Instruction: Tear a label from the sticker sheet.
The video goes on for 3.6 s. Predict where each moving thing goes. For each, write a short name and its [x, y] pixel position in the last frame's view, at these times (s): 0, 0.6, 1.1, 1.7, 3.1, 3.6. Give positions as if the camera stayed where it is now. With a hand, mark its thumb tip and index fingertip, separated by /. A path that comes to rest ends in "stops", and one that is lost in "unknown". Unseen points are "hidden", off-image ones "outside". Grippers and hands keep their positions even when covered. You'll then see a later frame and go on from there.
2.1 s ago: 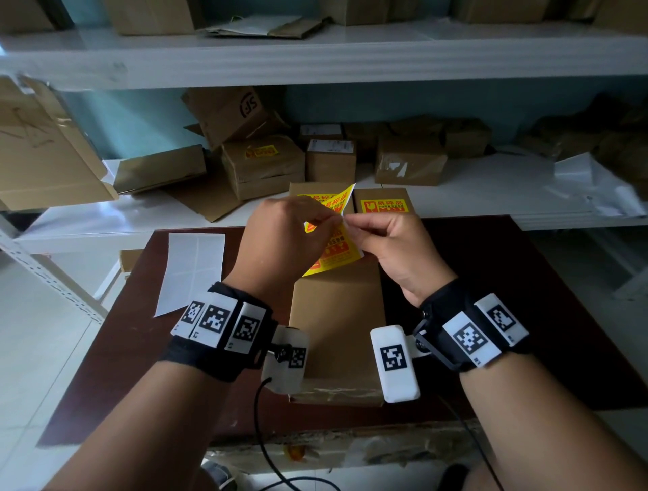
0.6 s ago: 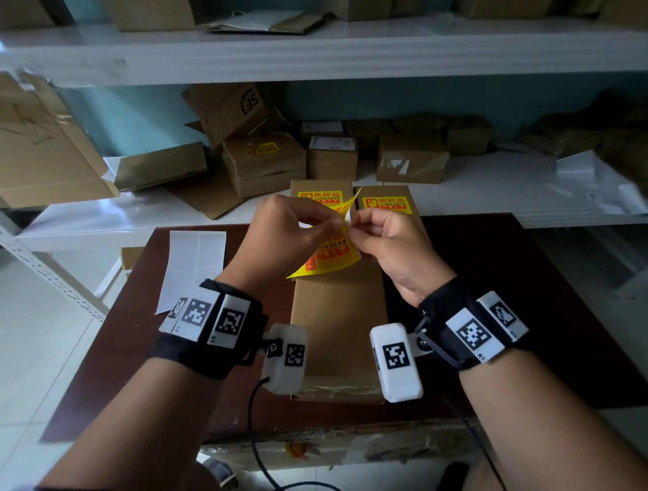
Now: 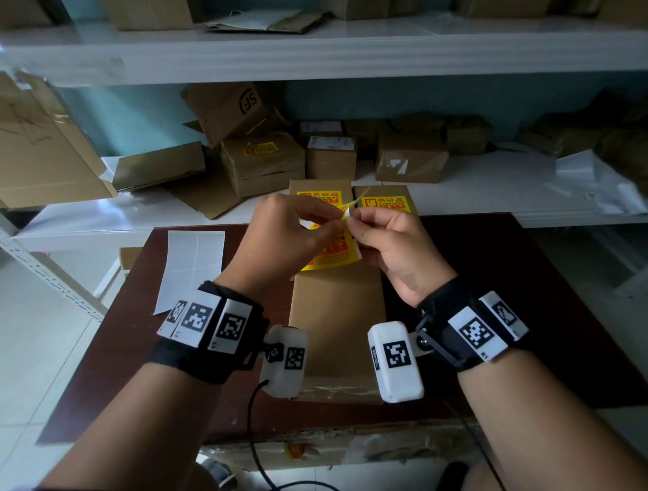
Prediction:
yellow fragile sticker sheet: [335, 245] [330, 248] [317, 252] [327, 254] [330, 251] [336, 243]
yellow fragile label: [346, 207] [343, 206] [332, 204] [338, 207] [331, 213] [320, 198]
left hand: [338, 219]/[341, 213] [332, 214]/[336, 218] [329, 209]/[328, 201] [335, 220]/[337, 225] [313, 203]/[319, 214] [290, 192]/[301, 199]
right hand: [347, 220]/[339, 220] [340, 226]/[335, 226] [352, 230]/[343, 230] [344, 225]/[341, 234] [356, 228]/[361, 237] [367, 226]/[365, 231]

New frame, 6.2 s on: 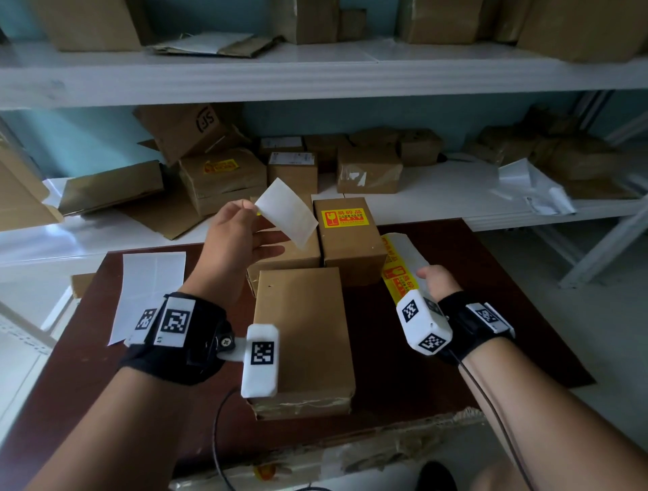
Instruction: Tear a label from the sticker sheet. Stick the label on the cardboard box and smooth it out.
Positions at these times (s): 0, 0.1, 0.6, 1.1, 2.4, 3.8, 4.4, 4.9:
yellow fragile label: [287, 213] [288, 214] [307, 228] [301, 223] [307, 244] [301, 267] [300, 284] [299, 294]
left hand: [249, 208]/[261, 208] [254, 208]/[265, 209] [286, 216]/[291, 224] [295, 244]/[313, 240] [274, 245]/[269, 239] [275, 262]/[270, 268] [273, 277]/[271, 286] [275, 288]/[268, 297]
right hand: [418, 273]/[413, 280] [417, 266]/[412, 272] [325, 224]/[314, 234] [313, 234]/[309, 237] [330, 247]/[334, 251] [329, 263]/[332, 266] [322, 278]/[328, 281] [319, 288]/[326, 290]

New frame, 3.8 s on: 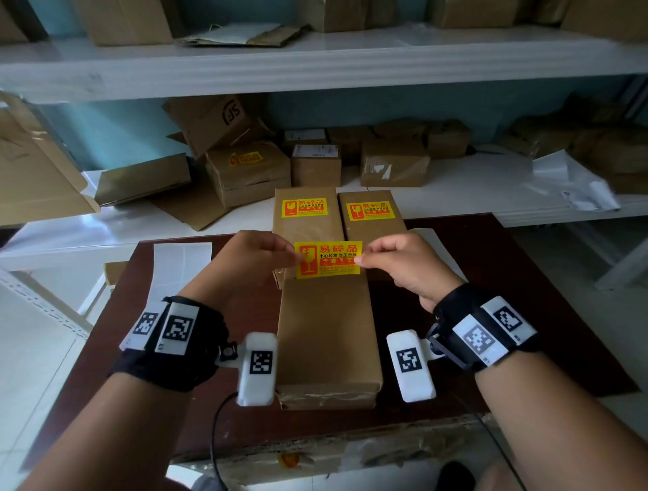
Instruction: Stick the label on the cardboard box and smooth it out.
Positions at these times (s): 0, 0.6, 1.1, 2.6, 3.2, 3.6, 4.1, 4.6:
yellow fragile label: [328, 259] [326, 277] [325, 286] [325, 289] stops
left hand: [303, 254]/[298, 260] [299, 269]/[297, 277] [301, 280]/[294, 288] [301, 283]/[296, 291] [302, 287]/[286, 292] [286, 260]/[284, 269] [340, 328]/[338, 286] [338, 319]/[324, 273]
right hand: [357, 256]/[359, 259] [348, 270]/[354, 274] [346, 281]/[352, 283] [348, 289]/[355, 289] [346, 291]/[361, 282] [360, 262]/[371, 268] [350, 309]/[347, 265] [352, 312]/[349, 268]

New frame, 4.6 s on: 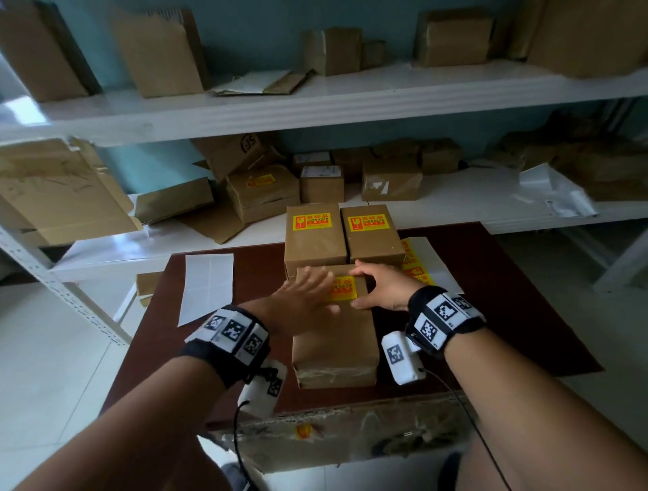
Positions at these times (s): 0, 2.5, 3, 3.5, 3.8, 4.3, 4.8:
yellow fragile label: [337, 289] [337, 289] [337, 289] [337, 289] [340, 278] [340, 229] [337, 227]
taped brown cardboard box: [335, 329] [335, 329] [335, 329] [334, 321] [344, 310] [338, 260] [337, 258]
left hand: [340, 310]/[329, 275] [331, 279]/[301, 277] [324, 310]/[312, 283] [321, 303]/[319, 312] [320, 278]/[313, 288] [323, 273]/[306, 216] [321, 268]/[295, 215]
right hand: [352, 305]/[349, 271] [354, 321]/[343, 279] [354, 323]/[346, 278] [348, 285]/[369, 271] [347, 265]/[376, 260] [317, 234]/[381, 205] [337, 232]/[360, 214]

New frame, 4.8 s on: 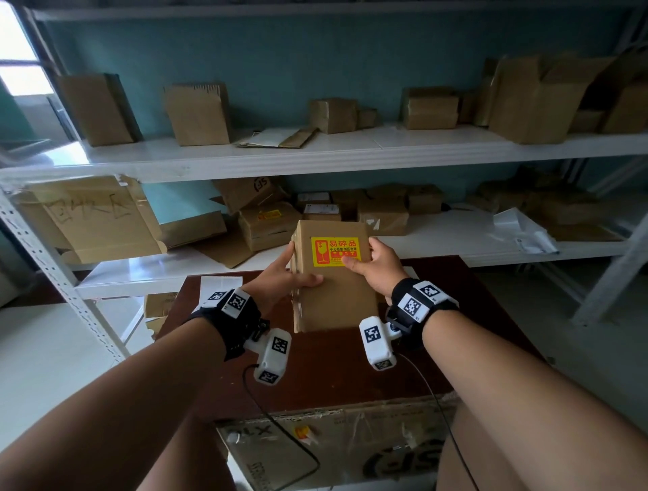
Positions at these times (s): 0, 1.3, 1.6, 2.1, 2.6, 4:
yellow fragile label: [335, 251] [339, 251] [335, 239] [317, 250] [327, 248] [330, 261]
taped brown cardboard box: [334, 277] [334, 275] [332, 265] [317, 272] [326, 273] [324, 284]
left hand: [322, 282]/[302, 241] [325, 279]/[296, 235] [322, 269]/[295, 227] [316, 228]/[305, 247] [300, 228]/[306, 250] [318, 284]/[301, 241]
right hand: [335, 254]/[353, 241] [346, 235]/[368, 233] [333, 242]/[360, 231] [347, 247]/[354, 239] [362, 248]/[365, 239] [332, 246]/[354, 254]

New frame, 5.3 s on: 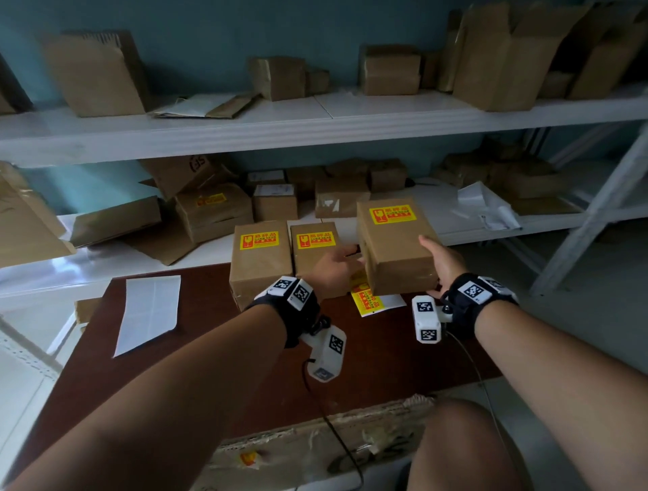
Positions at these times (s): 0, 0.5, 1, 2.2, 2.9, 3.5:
yellow fragile sticker sheet: [374, 299] [381, 285] [383, 288] [363, 305] [292, 347] [279, 363]
yellow fragile label: [393, 215] [386, 221] [374, 225] [364, 227] [362, 230] [360, 231]
taped brown cardboard box: [397, 245] [391, 246] [381, 250] [371, 253] [364, 256] [371, 255]
left hand: [363, 261]/[355, 251] [369, 297]/[370, 296] [364, 308]/[368, 301] [341, 344]/[346, 324] [265, 354]/[279, 329] [266, 350]/[279, 341]
right hand: [413, 230]/[418, 248] [406, 234]/[410, 253] [399, 238]/[404, 253] [381, 250]/[387, 256] [372, 252]/[382, 235] [330, 292]/[324, 291]

